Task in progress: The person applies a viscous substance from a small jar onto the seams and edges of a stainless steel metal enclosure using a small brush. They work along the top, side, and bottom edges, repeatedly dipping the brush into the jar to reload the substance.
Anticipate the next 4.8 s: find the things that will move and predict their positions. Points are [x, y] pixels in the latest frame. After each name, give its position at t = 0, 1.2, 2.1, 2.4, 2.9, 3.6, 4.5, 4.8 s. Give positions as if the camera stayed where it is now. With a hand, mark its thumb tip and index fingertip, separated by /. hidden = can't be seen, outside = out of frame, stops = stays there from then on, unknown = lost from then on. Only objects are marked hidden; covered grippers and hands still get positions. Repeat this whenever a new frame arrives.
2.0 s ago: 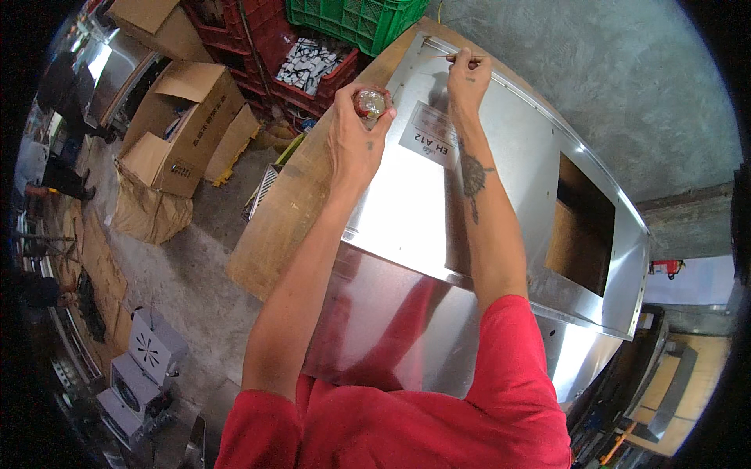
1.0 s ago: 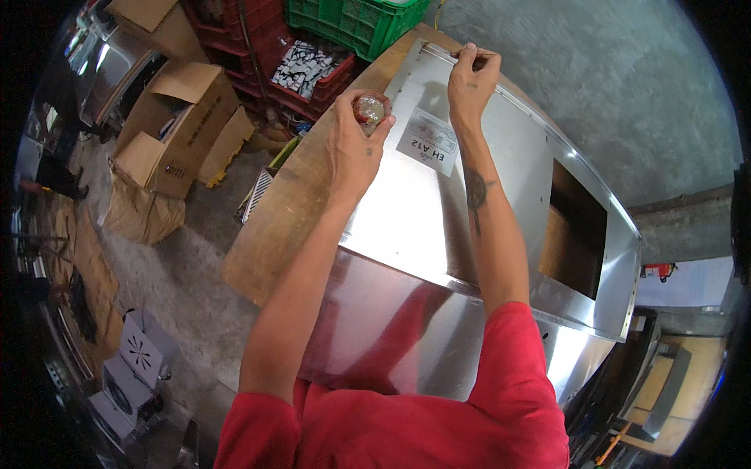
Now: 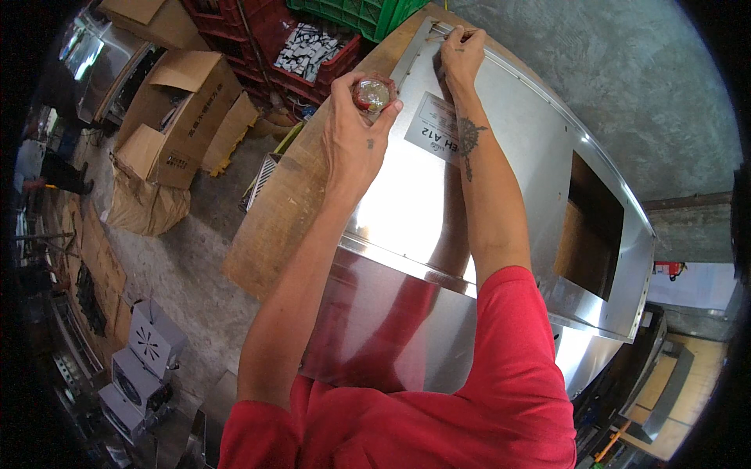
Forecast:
small glass jar: [373, 95] [374, 94] [373, 100] [375, 95] [376, 96] [374, 97] [363, 97] [293, 152]
small thin brush: [447, 34] [446, 34] [447, 37] [462, 40] [390, 86] [464, 24] [394, 78] [309, 160]
left hand: [401, 104]/[364, 78] [403, 103]/[364, 78] [402, 109]/[364, 84] [404, 103]/[366, 77] [396, 106]/[368, 77] [402, 106]/[365, 79] [390, 107]/[354, 80] [309, 165]/[273, 128]
right hand: [456, 25]/[461, 34] [457, 25]/[462, 34] [458, 28]/[463, 37] [480, 28]/[479, 38] [395, 79]/[403, 79] [476, 13]/[478, 21] [409, 54]/[416, 66] [296, 122]/[313, 117]

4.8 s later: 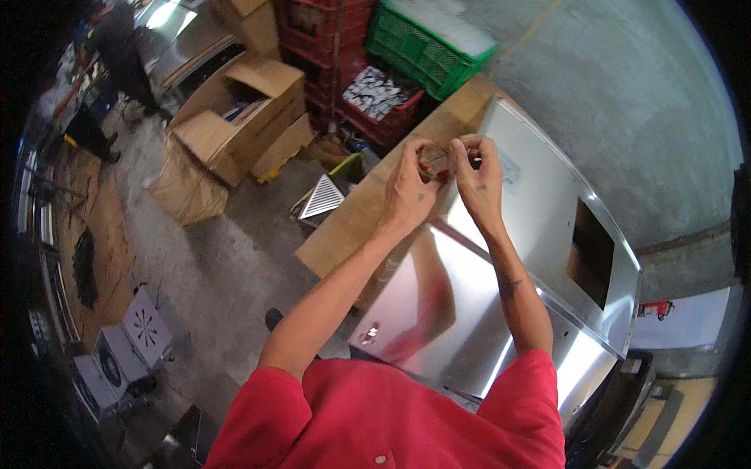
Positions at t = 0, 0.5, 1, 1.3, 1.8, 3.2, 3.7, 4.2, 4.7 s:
small glass jar: [434, 162] [221, 232] [211, 157] [244, 113] [360, 86] [397, 76] [394, 76] [395, 77] [405, 84]
small thin brush: [452, 168] [241, 214] [227, 146] [262, 107] [372, 85] [409, 85] [406, 86] [406, 87] [417, 91]
left hand: [442, 173]/[424, 143] [237, 239]/[221, 214] [224, 161]/[214, 145] [255, 120]/[249, 104] [363, 94]/[368, 82] [397, 81]/[404, 78] [394, 82]/[402, 79] [394, 83]/[403, 78] [401, 91]/[415, 85]
right hand: [453, 143]/[457, 144] [237, 222]/[254, 199] [295, 201]/[302, 207] [343, 168]/[345, 173] [487, 122]/[489, 128] [504, 120]/[496, 138] [506, 119]/[498, 139] [506, 126]/[493, 139] [459, 129]/[443, 137]

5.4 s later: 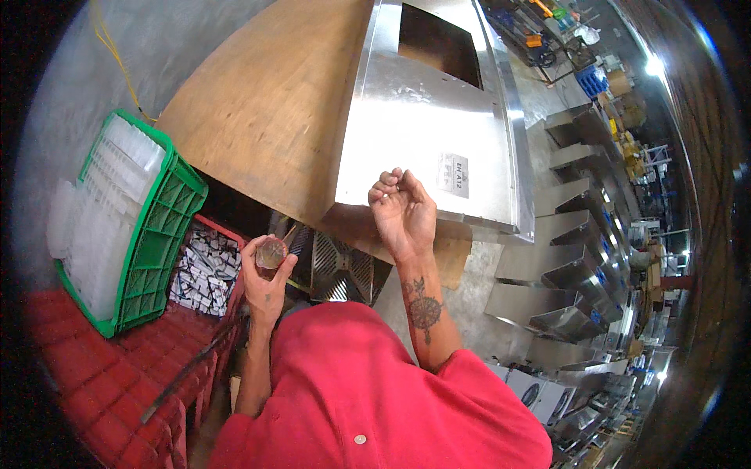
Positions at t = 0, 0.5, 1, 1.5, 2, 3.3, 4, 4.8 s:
small glass jar: [270, 254] [272, 251] [275, 252] [285, 249] [308, 251] [330, 252] stops
small thin brush: [289, 236] [292, 231] [294, 235] [307, 233] [339, 238] [400, 196] [388, 197] [371, 196]
left hand: [291, 258]/[264, 236] [294, 255]/[268, 233] [296, 259]/[270, 233] [308, 257]/[280, 229] [328, 262]/[301, 225] [346, 262]/[325, 229] [345, 263]/[322, 230] unknown
right hand: [409, 173]/[401, 176] [393, 191]/[383, 189] outside/[387, 413] [459, 444]/[400, 391] [337, 243]/[340, 230] [408, 197]/[406, 193] [396, 196]/[394, 194] [374, 196]/[374, 194]

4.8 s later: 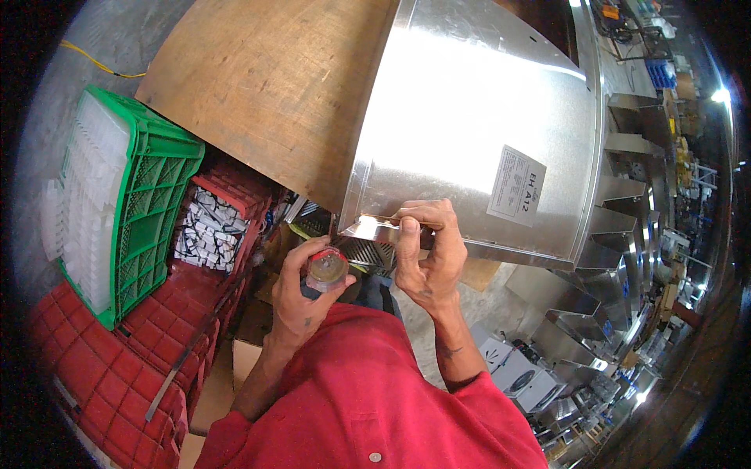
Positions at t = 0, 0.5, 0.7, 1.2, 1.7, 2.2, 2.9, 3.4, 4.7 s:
small glass jar: [328, 270] [326, 270] [327, 270] [331, 264] [328, 280] [311, 278] [299, 285] stops
small thin brush: [397, 218] [394, 219] [393, 218] [371, 281] [348, 288] [404, 203] [398, 199] stops
right hand: [403, 219]/[402, 215] [400, 221]/[402, 214] [405, 220]/[407, 214] [384, 283]/[389, 280] [355, 294]/[354, 290] [438, 200]/[432, 199] [423, 192]/[421, 192] stops

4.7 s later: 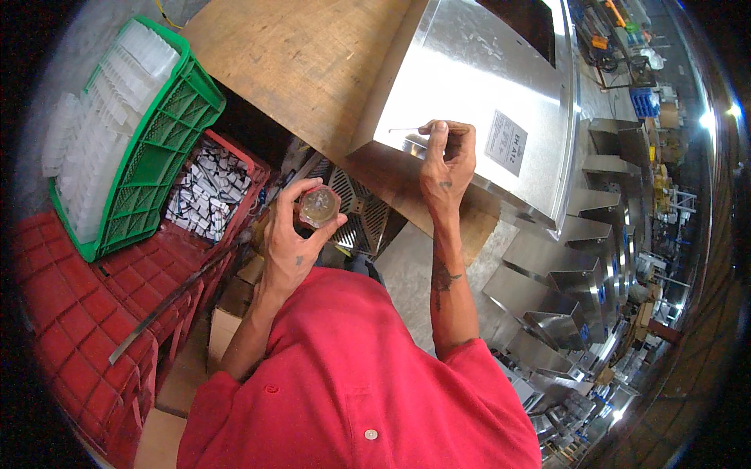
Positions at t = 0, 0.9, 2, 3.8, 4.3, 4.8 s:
small glass jar: [318, 206] [319, 209] [321, 208] [333, 198] [323, 200] [326, 200]
small thin brush: [419, 129] [417, 129] [418, 131] [426, 144] [412, 129] [411, 130]
left hand: [340, 219]/[313, 180] [340, 221]/[313, 183] [338, 220]/[315, 182] [351, 211]/[328, 171] [344, 214]/[318, 175] [346, 213]/[320, 175]
right hand: [439, 122]/[434, 127] [436, 123]/[431, 127] [435, 123]/[432, 129] [441, 138]/[436, 144] [427, 117]/[426, 124] [423, 117]/[422, 124]

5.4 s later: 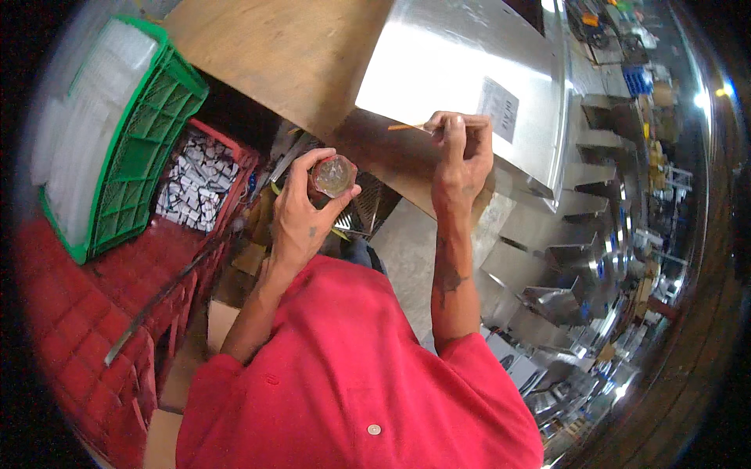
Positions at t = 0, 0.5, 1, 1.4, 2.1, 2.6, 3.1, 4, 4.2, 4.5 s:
small glass jar: [332, 177] [467, 239] [559, 269] [583, 227] [622, 151] [613, 92] [592, 25] outside stops
small thin brush: [425, 125] [534, 257] [579, 289] [604, 242] [632, 154] [629, 89] [604, 12] outside stops
left hand: [354, 190]/[328, 151] [478, 254]/[474, 221] [560, 281]/[565, 259] [584, 237]/[588, 216] [621, 156]/[624, 141] [615, 97]/[612, 84] [594, 29]/[589, 18] outside stops
right hand: [455, 116]/[447, 123] [547, 257]/[545, 256] [587, 291]/[584, 290] [609, 245]/[609, 244] [631, 155]/[635, 154] [633, 90]/[631, 89] [609, 12]/[605, 12] outside stops

